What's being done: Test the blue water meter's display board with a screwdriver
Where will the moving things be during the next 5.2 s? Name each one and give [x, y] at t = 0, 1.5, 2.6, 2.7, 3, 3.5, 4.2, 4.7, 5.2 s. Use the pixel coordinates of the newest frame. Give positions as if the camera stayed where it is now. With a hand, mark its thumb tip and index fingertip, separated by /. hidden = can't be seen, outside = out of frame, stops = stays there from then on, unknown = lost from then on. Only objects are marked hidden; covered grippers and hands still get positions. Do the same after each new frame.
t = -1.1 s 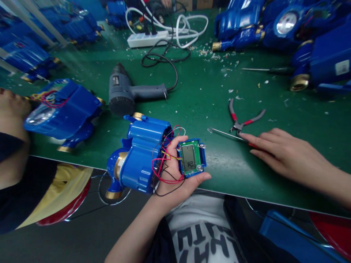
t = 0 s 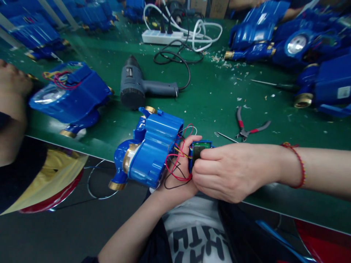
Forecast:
green LCD display board in blue holder: [200, 150] hidden [202, 155] [201, 155] [199, 155] [198, 158] stops
right hand: [200, 186]/[210, 185] [228, 172]/[238, 181] [233, 169]/[228, 170] [234, 170]/[229, 170] [216, 183]/[206, 176] [213, 182]/[214, 189] [216, 168]/[214, 148] stops

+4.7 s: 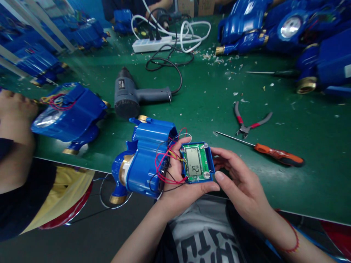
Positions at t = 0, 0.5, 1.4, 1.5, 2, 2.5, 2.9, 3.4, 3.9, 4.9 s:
green LCD display board in blue holder: [197, 162] [197, 163] [197, 163] [197, 163] [197, 165] [199, 164] [197, 163] [197, 162] [196, 163] [199, 151]
left hand: [227, 187]/[190, 141] [222, 186]/[189, 141] [225, 188]/[190, 141] [224, 189]/[190, 141] [224, 191]/[191, 142] [223, 191]/[192, 143] [210, 182]/[189, 144] [207, 182]/[192, 147] [216, 185]/[190, 143] [219, 165]/[184, 137]
right hand: [214, 173]/[210, 151] [215, 173]/[211, 152] [213, 173]/[210, 152] [214, 174]/[210, 152] [215, 174]/[211, 153] [219, 179]/[215, 157] [214, 194]/[202, 184] [203, 189]/[194, 186] [211, 188]/[211, 184] [213, 163]/[209, 140]

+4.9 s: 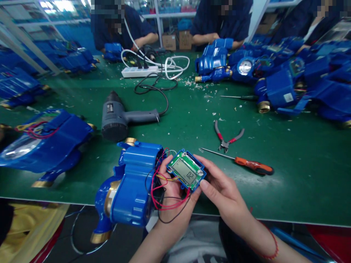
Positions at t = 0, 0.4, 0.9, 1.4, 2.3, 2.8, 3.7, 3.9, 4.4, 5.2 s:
left hand: [205, 182]/[173, 158] [204, 186]/[174, 157] [202, 189]/[178, 160] unknown
right hand: [200, 181]/[195, 159] [206, 191]/[197, 183] [204, 189]/[195, 195] [209, 188]/[205, 187] [228, 170]/[225, 165] [212, 190]/[203, 190] [198, 197]/[191, 195] [198, 196]/[195, 198] [212, 183]/[209, 170] [202, 187]/[195, 190]

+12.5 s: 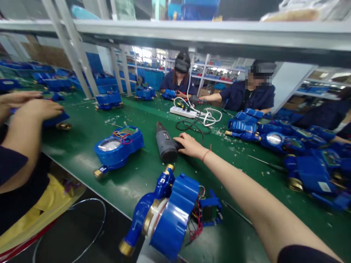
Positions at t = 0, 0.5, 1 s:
green LCD display board in blue holder: [211, 210] [205, 215] [208, 234]
right hand: [177, 150]/[175, 142] [220, 225]/[204, 199] [223, 222]/[207, 212]

